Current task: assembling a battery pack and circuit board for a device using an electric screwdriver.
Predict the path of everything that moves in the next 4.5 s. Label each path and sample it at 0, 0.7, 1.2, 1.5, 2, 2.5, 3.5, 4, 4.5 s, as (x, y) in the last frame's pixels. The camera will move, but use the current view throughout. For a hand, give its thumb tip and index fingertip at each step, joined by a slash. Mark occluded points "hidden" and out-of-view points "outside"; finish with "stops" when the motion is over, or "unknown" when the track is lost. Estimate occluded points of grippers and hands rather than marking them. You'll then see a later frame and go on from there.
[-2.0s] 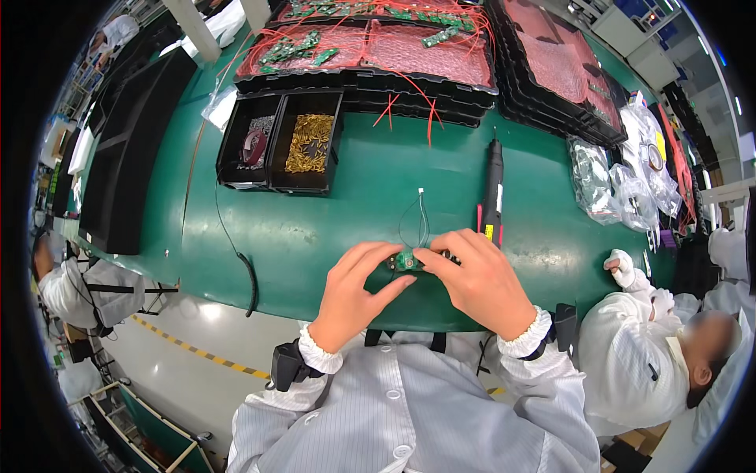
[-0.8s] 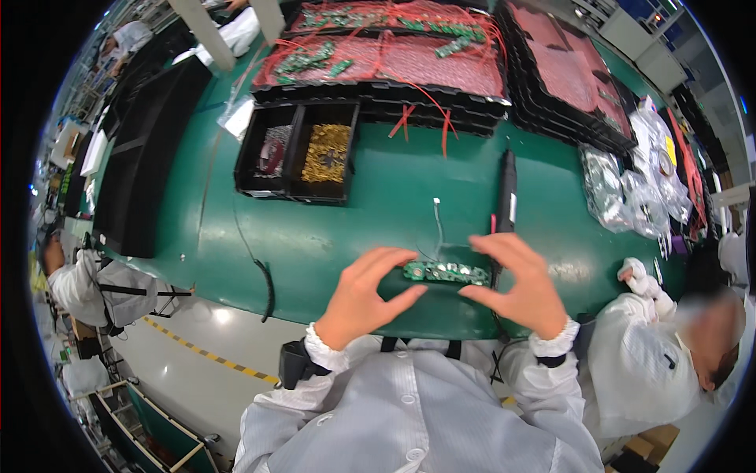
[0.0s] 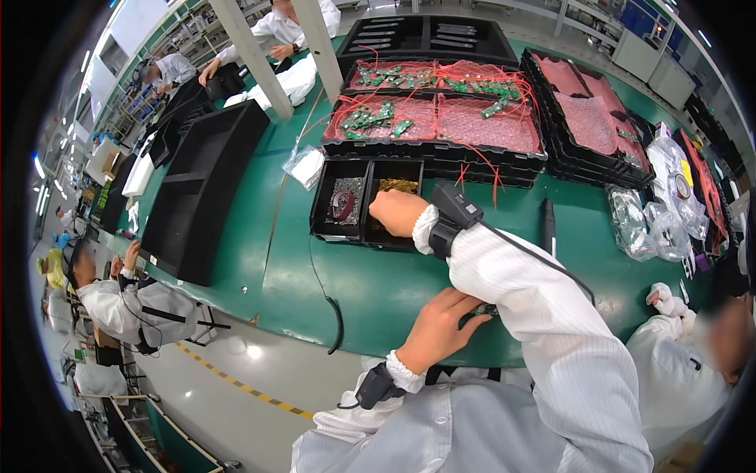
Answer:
purple battery pack with green circuit board: (486, 310) (481, 320) (480, 319) (481, 321) (479, 321) (465, 323) stops
left hand: (484, 318)/(482, 299) (462, 330)/(461, 312) (459, 328)/(459, 309) (461, 335)/(458, 312) (461, 336)/(457, 314) (445, 337)/(440, 316) stops
right hand: (390, 221)/(385, 218) (389, 213)/(387, 213) (525, 299)/(523, 294) (525, 318)/(520, 310) (521, 311)/(520, 303) (524, 303)/(526, 296) (514, 312)/(510, 306) (518, 319)/(509, 310) (509, 319)/(510, 312)

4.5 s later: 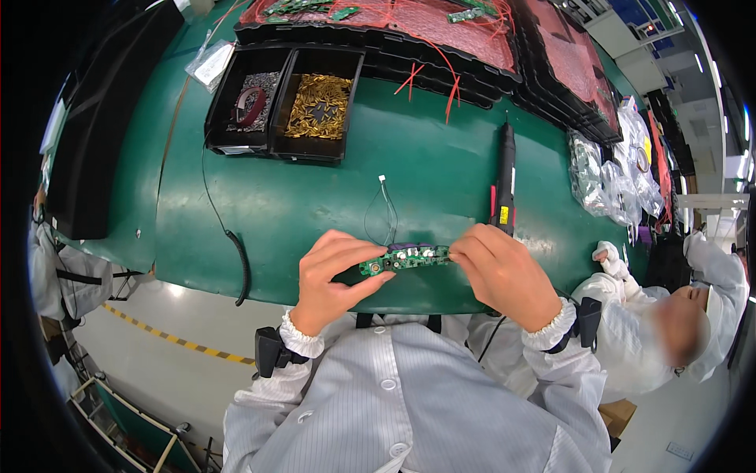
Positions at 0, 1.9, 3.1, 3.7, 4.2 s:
right hand: (461, 260)/(464, 252) (466, 266)/(463, 259) (470, 275)/(461, 265) stops

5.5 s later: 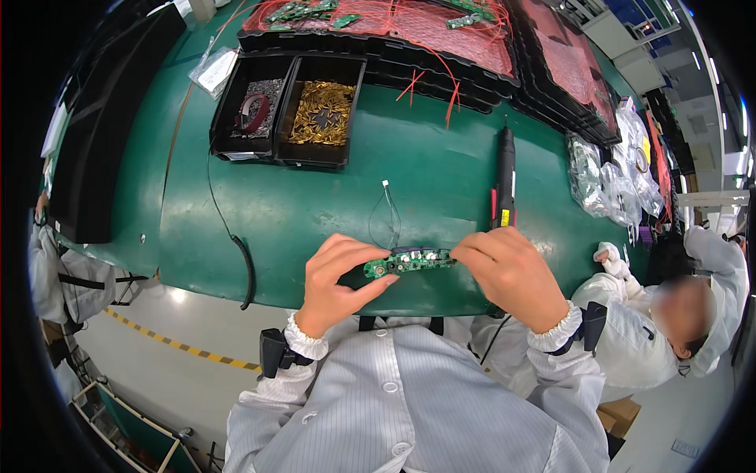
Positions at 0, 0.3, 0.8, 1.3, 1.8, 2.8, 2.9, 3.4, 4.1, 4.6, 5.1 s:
black and red electric screwdriver: (506, 186) (506, 186) (506, 186) (506, 186) (506, 186) (500, 206) (504, 201) (520, 202) stops
maroon anti-static wrist strap: (254, 112) (254, 112) (254, 112) (254, 112) (254, 112) (238, 92) (175, 91) (246, 363) (307, 324) (327, 382) (236, 351)
left hand: (386, 276)/(383, 252) (386, 276)/(381, 252) (386, 276)/(381, 252) (386, 276)/(381, 252) (376, 276)/(368, 244) (230, 106)/(228, 100) (168, 111)/(171, 101) (257, 394)/(218, 286) (282, 311)/(300, 266) (305, 368)/(205, 262) (164, 214)/(171, 228)
right hand: (476, 266)/(462, 251) (481, 258)/(477, 248) (466, 269)/(465, 259) (470, 259)/(461, 247) (481, 240)/(496, 245) (480, 214)/(490, 210) (493, 211)/(495, 203) (403, 371)/(413, 348) (338, 385)/(337, 372) (335, 394)/(330, 378) (315, 359)/(304, 339)

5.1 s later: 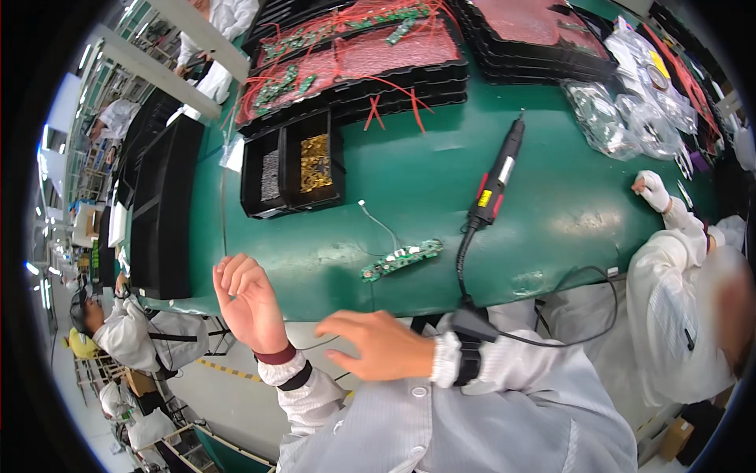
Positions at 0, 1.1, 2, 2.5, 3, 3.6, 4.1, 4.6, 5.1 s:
black and red electric screwdriver: (497, 174) (536, 223) (572, 175) (552, 221) (540, 208) (539, 207) (542, 198) (529, 196) (530, 196)
maroon anti-static wrist strap: (275, 354) (246, 251) (268, 365) (392, 361) hidden hidden (418, 315) (415, 322) (412, 332)
left hand: (214, 265)/(220, 274) (257, 180)/(252, 184) (299, 296)/(302, 308) (457, 333)/(457, 341) (435, 322)/(433, 319) (420, 335)/(418, 327) (451, 306)/(453, 293) (480, 244)/(484, 227) (449, 291)/(456, 284)
right hand: (333, 356)/(324, 341) (498, 239)/(536, 193) (541, 136)/(554, 133) (532, 199)/(544, 198) (510, 214)/(528, 198) (514, 215)/(534, 199) (514, 179)/(532, 171) (503, 181)/(523, 167) (508, 183)/(526, 172)

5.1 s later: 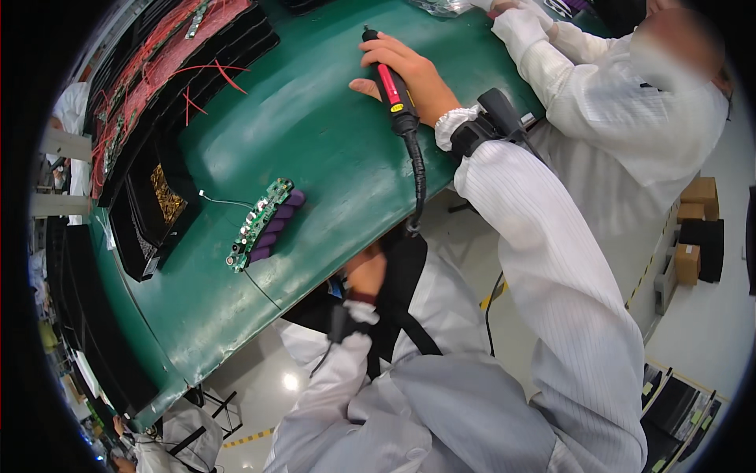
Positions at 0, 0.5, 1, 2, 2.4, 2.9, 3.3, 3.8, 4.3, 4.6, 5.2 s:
purple battery pack with green circuit board: (265, 225) (265, 225) (265, 225) (265, 225) (265, 225) (265, 225) (271, 222) (284, 215) stops
black and red electric screwdriver: (389, 80) (402, 105) (423, 90) (366, 374) (280, 352) (180, 296) (172, 292) (145, 297) (135, 300) (128, 303) (248, 211)
maroon anti-static wrist strap: (361, 298) hidden hidden (256, 409) (254, 394) (253, 375) (254, 368) (264, 360) (269, 361) (266, 359) (177, 269)
left hand: (377, 236)/(380, 226) (363, 291)/(361, 285) (363, 280)/(357, 270) (297, 342)/(278, 331) (299, 317)/(272, 309) (269, 267)/(247, 257) (277, 267)/(245, 248) (286, 260)/(254, 241) (289, 260)/(256, 241) (285, 260)/(252, 240) (160, 222)/(161, 220)
right hand: (361, 84)/(375, 63) (375, 108)/(385, 79) (388, 99)/(398, 85) outside/(430, 438) outside/(272, 414) unknown

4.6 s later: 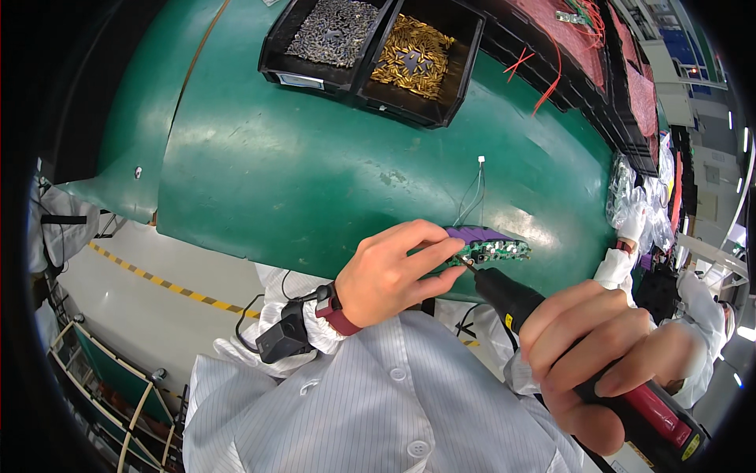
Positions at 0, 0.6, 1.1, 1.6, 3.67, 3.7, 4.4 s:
black and red electric screwdriver: (584, 358) (607, 361) (603, 376) (584, 395) (582, 368) stops
maroon anti-static wrist strap: (338, 318) (278, 102) (230, 226) (306, 365) (334, 318) (333, 318) (340, 317)
left hand: (448, 270)/(462, 244) (327, 45)/(328, 44) (368, 100)/(366, 98) (436, 314)/(452, 306) (444, 269)/(458, 241) (444, 270)/(458, 242) (446, 272)/(464, 246)
right hand: (587, 472)/(611, 376) (635, 411)/(629, 377) (631, 427)/(621, 400) (613, 454)/(612, 422) (600, 450)/(608, 388) (601, 449)/(609, 386) (551, 459)/(603, 391)

